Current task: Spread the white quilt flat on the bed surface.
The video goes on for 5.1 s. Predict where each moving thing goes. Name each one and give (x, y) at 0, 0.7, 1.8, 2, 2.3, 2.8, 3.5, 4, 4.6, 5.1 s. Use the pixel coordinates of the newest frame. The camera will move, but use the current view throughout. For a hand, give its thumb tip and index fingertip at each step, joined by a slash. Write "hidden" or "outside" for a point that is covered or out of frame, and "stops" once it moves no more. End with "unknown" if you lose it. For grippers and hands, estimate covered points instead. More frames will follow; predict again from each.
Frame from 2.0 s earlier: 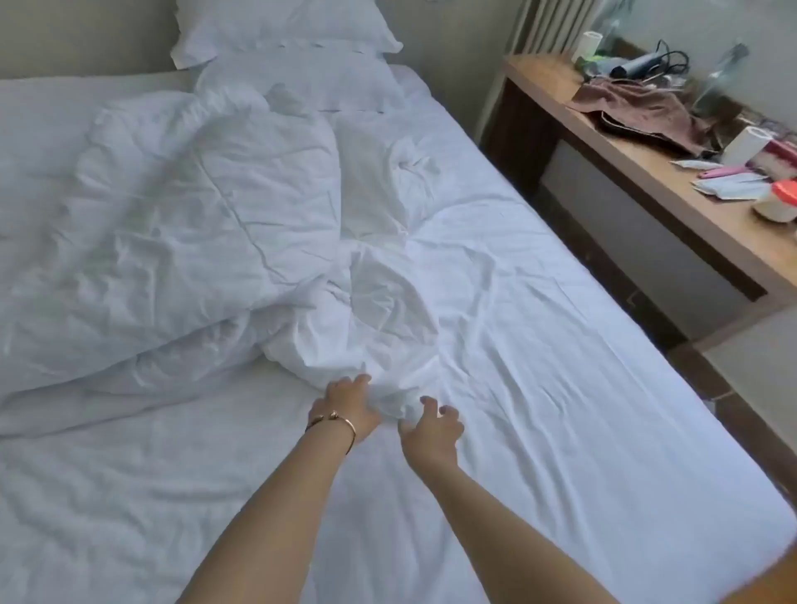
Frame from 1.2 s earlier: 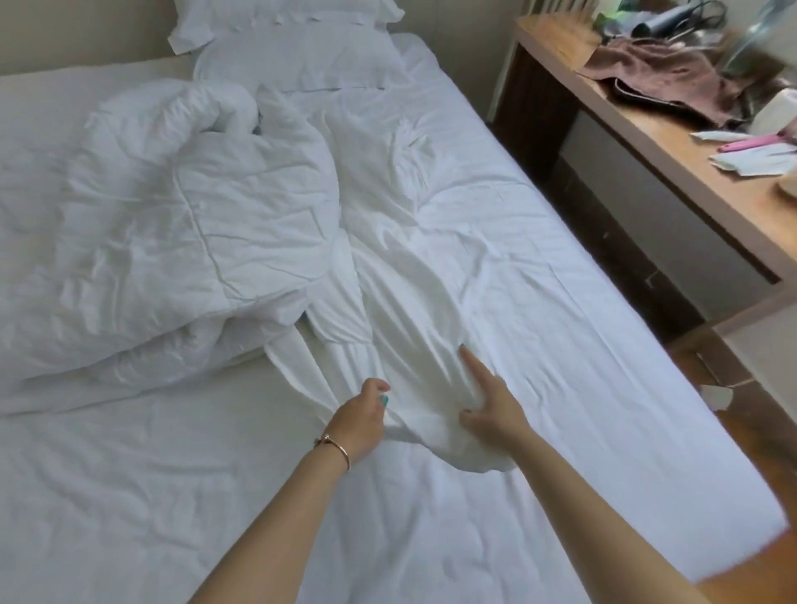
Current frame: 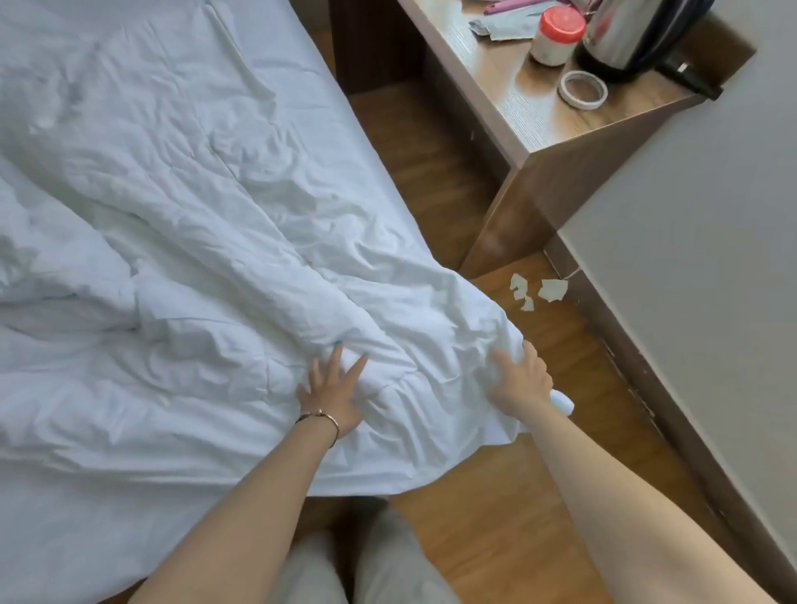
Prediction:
white quilt: (212, 274) (120, 272) outside outside outside outside outside outside outside outside
left hand: (358, 406)/(365, 354) (191, 489)/(208, 437) outside outside outside outside outside outside outside outside
right hand: (498, 386)/(492, 348) (304, 424)/(301, 369) (36, 548)/outside outside/(8, 556) outside outside outside outside outside outside

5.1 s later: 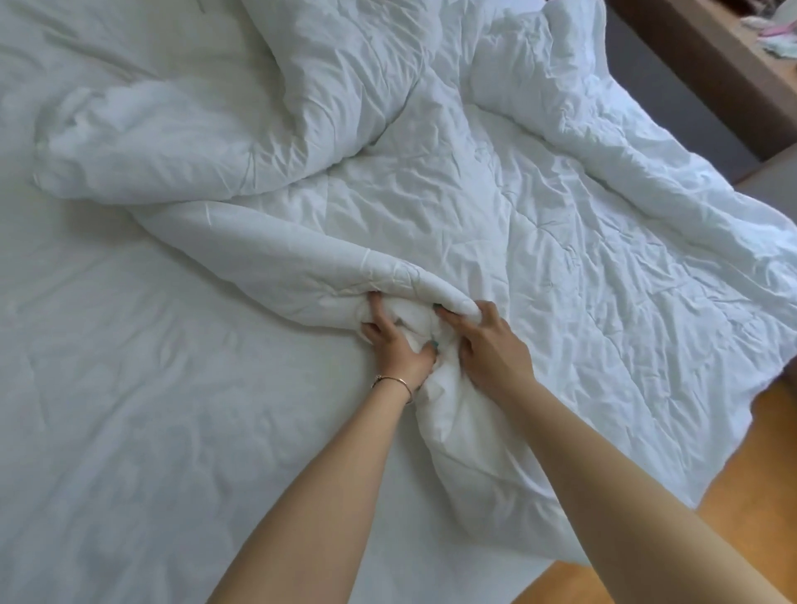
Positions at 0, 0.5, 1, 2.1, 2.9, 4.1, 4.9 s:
white quilt: (473, 237) (466, 279) (416, 322) (287, 541) hidden hidden hidden
left hand: (437, 344)/(377, 293) (296, 581)/(268, 520) (154, 567)/(158, 524) outside unknown
right hand: (462, 337)/(437, 302) (360, 481)/(367, 400) (325, 603)/(308, 513) outside outside unknown

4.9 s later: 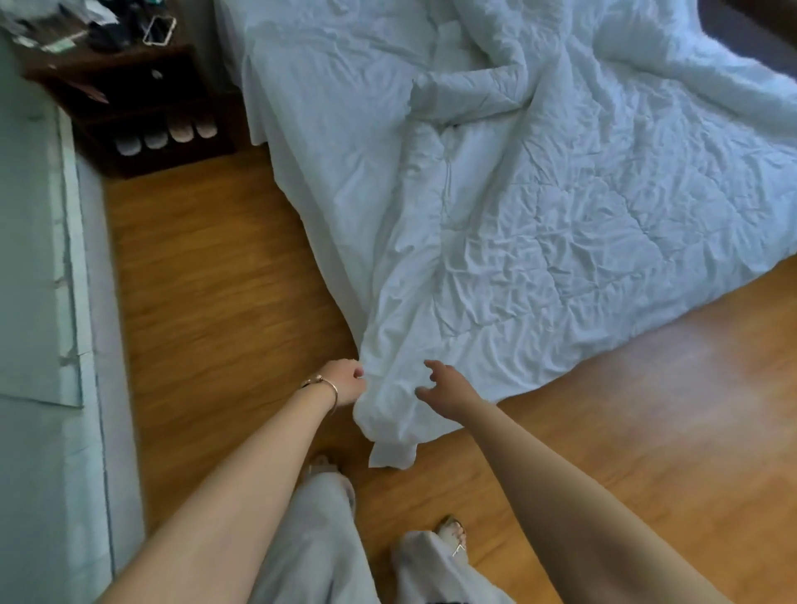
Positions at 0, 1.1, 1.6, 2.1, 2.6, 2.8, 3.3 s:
white quilt: (548, 187) (506, 92) (524, 69) (527, 75) (488, 53) (442, 22) (364, 11)
left hand: (364, 377)/(364, 380) (382, 124)/(386, 111) (421, 71)/(431, 65) (433, 97)/(463, 84) (401, 69)/(407, 69) (333, 50)/(346, 55) (236, 33)/(262, 37)
right hand: (415, 387)/(427, 358) (397, 129)/(426, 120) (421, 66)/(460, 68) (414, 110)/(453, 96) (385, 86)/(425, 77) (325, 75)/(369, 67) (251, 77)/(286, 91)

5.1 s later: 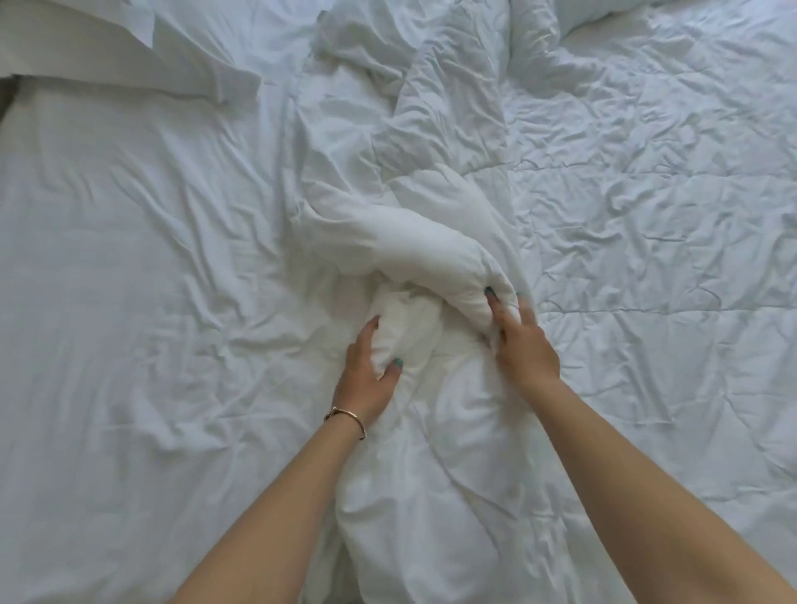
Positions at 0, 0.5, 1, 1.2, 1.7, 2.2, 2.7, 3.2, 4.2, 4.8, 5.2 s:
white quilt: (560, 249) (531, 264) (324, 306) (266, 321) (108, 417) (45, 440) (190, 337) (340, 319) (529, 397) (610, 382) (745, 360)
left hand: (400, 358)/(378, 317) (208, 355)/(171, 305) (76, 438)/(1, 415) (122, 445)/(76, 385) outside outside (69, 446)/(53, 408) (164, 506)/(145, 472) (502, 585)/(517, 557) (615, 570)/(601, 522) outside
right hand: (501, 334)/(488, 290) (360, 360)/(377, 297) (150, 458)/(143, 393) (120, 450)/(107, 370) (71, 407)/outside outside (71, 440)/(108, 369) (173, 510)/(195, 448) (581, 568)/(566, 525) outside/(678, 552) outside

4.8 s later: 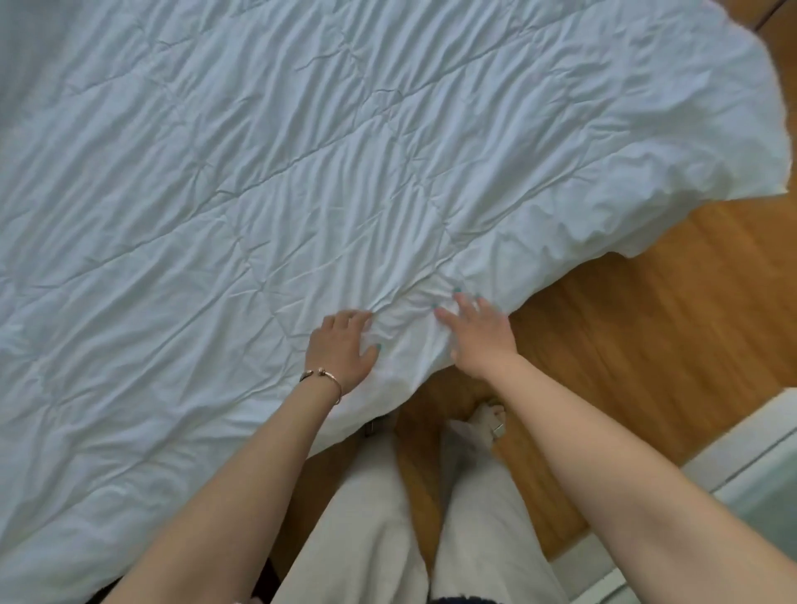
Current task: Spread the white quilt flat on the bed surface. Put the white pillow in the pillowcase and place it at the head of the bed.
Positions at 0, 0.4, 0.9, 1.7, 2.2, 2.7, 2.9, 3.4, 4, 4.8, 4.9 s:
white quilt: (311, 199) (420, 117) (525, 96) outside (396, 107) (396, 107) (396, 107) (396, 107) outside (313, 223) (313, 223)
left hand: (378, 344)/(369, 317) (543, 282)/(532, 242) (621, 247)/(605, 247) (750, 167)/(703, 144) outside outside outside outside outside outside outside
right hand: (454, 346)/(437, 305) (585, 249)/(568, 203) (685, 205)/(664, 211) outside/(782, 181) outside outside outside outside outside outside outside

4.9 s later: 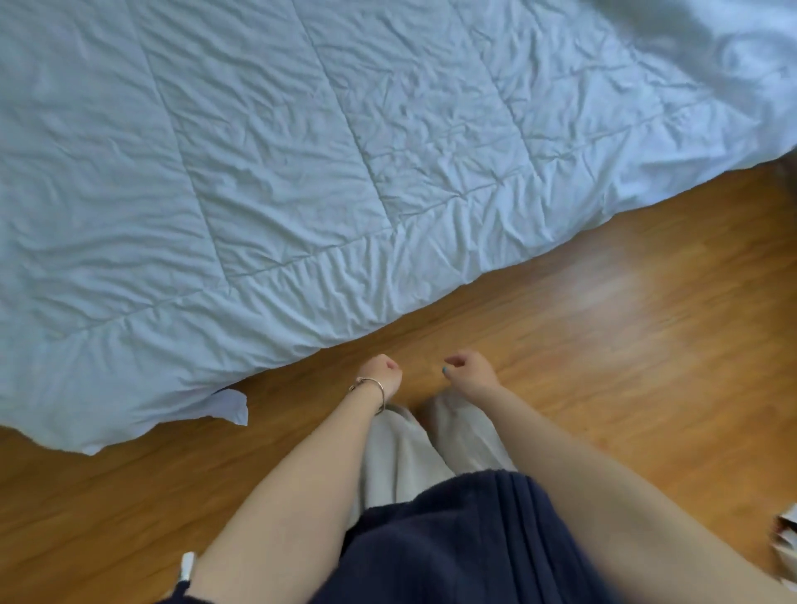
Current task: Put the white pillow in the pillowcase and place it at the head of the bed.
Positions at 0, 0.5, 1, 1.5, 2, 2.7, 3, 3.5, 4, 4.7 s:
white quilt: (311, 162) (311, 162) (512, 125) (565, 106) (565, 106) (587, 79) (582, 77) (573, 57) (535, 27) (535, 27)
left hand: (389, 371)/(401, 380) (526, 298)/(519, 295) (621, 174)/(584, 182) (642, 232)/(617, 225) outside outside/(787, 42) outside/(789, 38) outside outside outside
right hand: (444, 368)/(447, 360) (585, 312)/(577, 315) (653, 167)/(684, 154) (682, 229)/(674, 208) outside outside outside outside outside outside

